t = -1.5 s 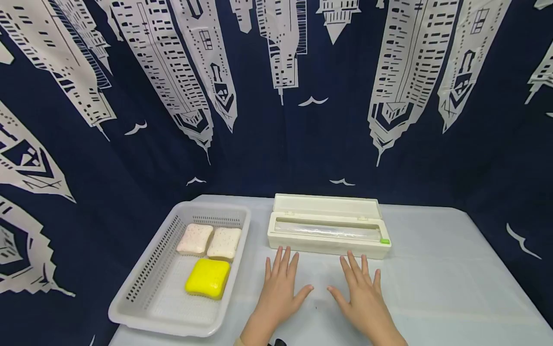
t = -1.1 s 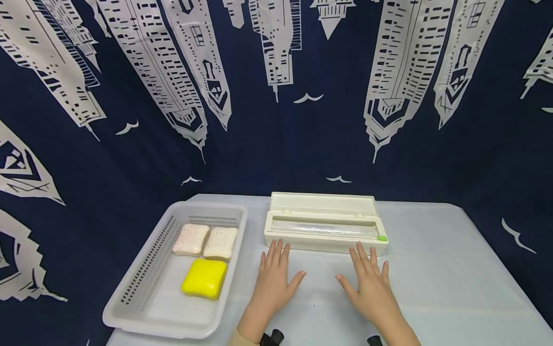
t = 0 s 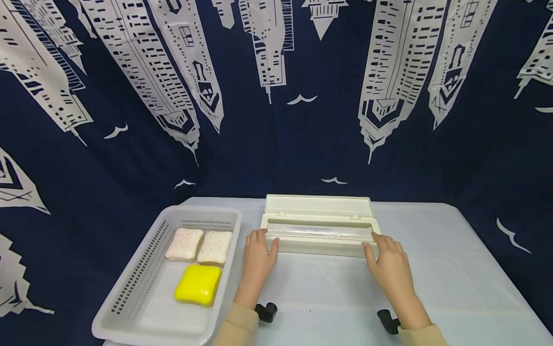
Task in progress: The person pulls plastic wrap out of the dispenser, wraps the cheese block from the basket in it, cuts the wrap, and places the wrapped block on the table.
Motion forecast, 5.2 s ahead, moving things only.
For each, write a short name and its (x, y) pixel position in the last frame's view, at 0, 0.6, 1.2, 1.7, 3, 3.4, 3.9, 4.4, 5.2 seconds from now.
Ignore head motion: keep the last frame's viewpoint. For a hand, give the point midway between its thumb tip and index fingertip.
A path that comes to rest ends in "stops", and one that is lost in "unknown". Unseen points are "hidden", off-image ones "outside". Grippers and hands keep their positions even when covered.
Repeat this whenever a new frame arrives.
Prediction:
clear plastic wrap sheet: (320, 232) (320, 232) (320, 232) (320, 231) (319, 228) (320, 228) (319, 229) (319, 225) (321, 205)
left hand: (277, 235) (276, 231) (277, 229) (280, 230) (277, 224) (280, 228) (279, 228) (275, 220) (269, 187)
right hand: (375, 239) (378, 234) (375, 231) (371, 230) (374, 224) (376, 225) (370, 230) (375, 223) (384, 187)

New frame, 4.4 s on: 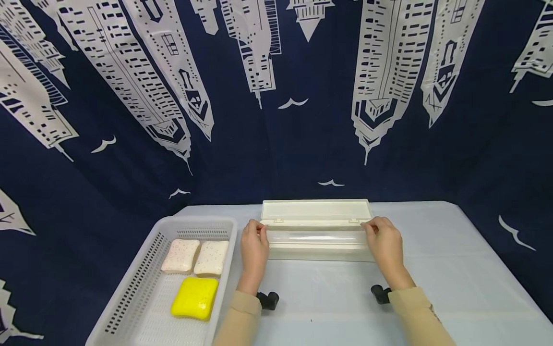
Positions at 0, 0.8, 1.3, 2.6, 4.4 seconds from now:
clear plastic wrap sheet: (315, 231) (315, 211) (315, 198) (325, 219) (324, 316)
left hand: (271, 227) (262, 195) (254, 172) (257, 199) outside
right hand: (372, 226) (380, 189) (386, 163) (412, 198) unknown

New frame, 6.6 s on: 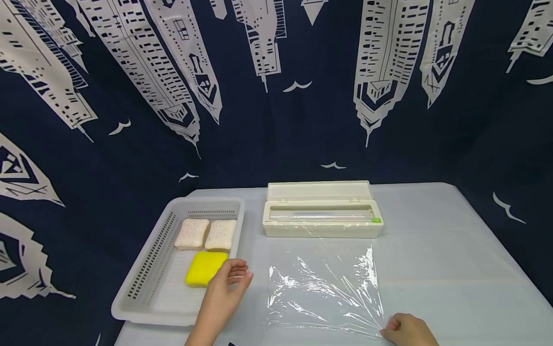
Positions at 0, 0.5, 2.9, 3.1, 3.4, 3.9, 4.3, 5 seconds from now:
yellow cheese block: (206, 268) (206, 268) (209, 262) (207, 254) (204, 240) (196, 221) (228, 222) (302, 263)
left hand: (255, 270) (211, 238) (209, 261) (207, 255) (203, 243) (197, 226) (229, 228) (305, 267)

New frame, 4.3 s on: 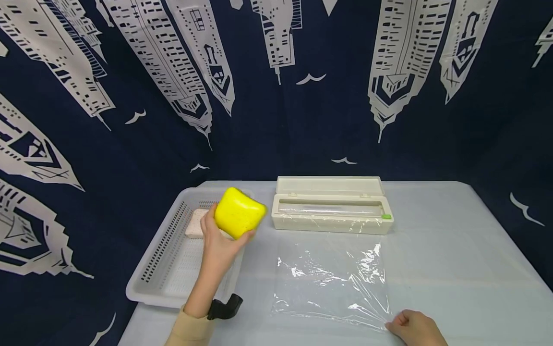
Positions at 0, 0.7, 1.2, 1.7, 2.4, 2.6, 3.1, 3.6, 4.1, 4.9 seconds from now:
yellow cheese block: (239, 213) (311, 256) (324, 265) (327, 269) stops
left hand: (240, 219) (313, 261) (329, 269) (333, 273) (324, 269) (314, 268) (296, 298) (288, 307) (287, 311) (285, 301)
right hand: (398, 328) (398, 327) (398, 327) (397, 326) (396, 326) (395, 325) (394, 322) (389, 324) (385, 331) (387, 314)

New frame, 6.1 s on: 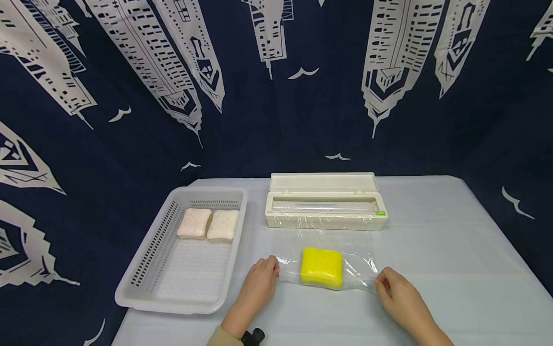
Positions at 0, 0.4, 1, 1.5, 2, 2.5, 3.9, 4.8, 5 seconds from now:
yellow cheese block: (321, 267) (321, 267) (321, 267) (321, 267) (321, 267) (321, 267) (323, 267) (324, 247) (322, 244)
clear plastic wrap sheet: (326, 262) (326, 262) (326, 262) (326, 262) (325, 263) (325, 263) (326, 260) (325, 246) (324, 242)
left hand: (284, 271) (284, 269) (287, 271) (281, 274) (291, 282) (292, 285) (307, 280) (313, 250) (314, 244)
right hand: (382, 283) (381, 280) (378, 283) (380, 284) (372, 293) (369, 295) (346, 284) (347, 249) (345, 244)

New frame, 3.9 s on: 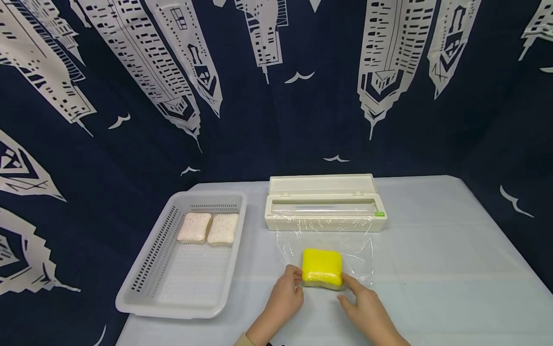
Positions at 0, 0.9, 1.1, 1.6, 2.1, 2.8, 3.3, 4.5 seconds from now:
yellow cheese block: (322, 268) (323, 249) (322, 246) (321, 233) stops
clear plastic wrap sheet: (325, 261) (324, 247) (323, 244) (322, 235) stops
left hand: (307, 282) (312, 252) (313, 246) (314, 230) (314, 227) (313, 231) (317, 227) (381, 214)
right hand: (346, 285) (346, 251) (344, 246) (342, 231) (341, 229) (345, 231) (359, 225) (377, 215)

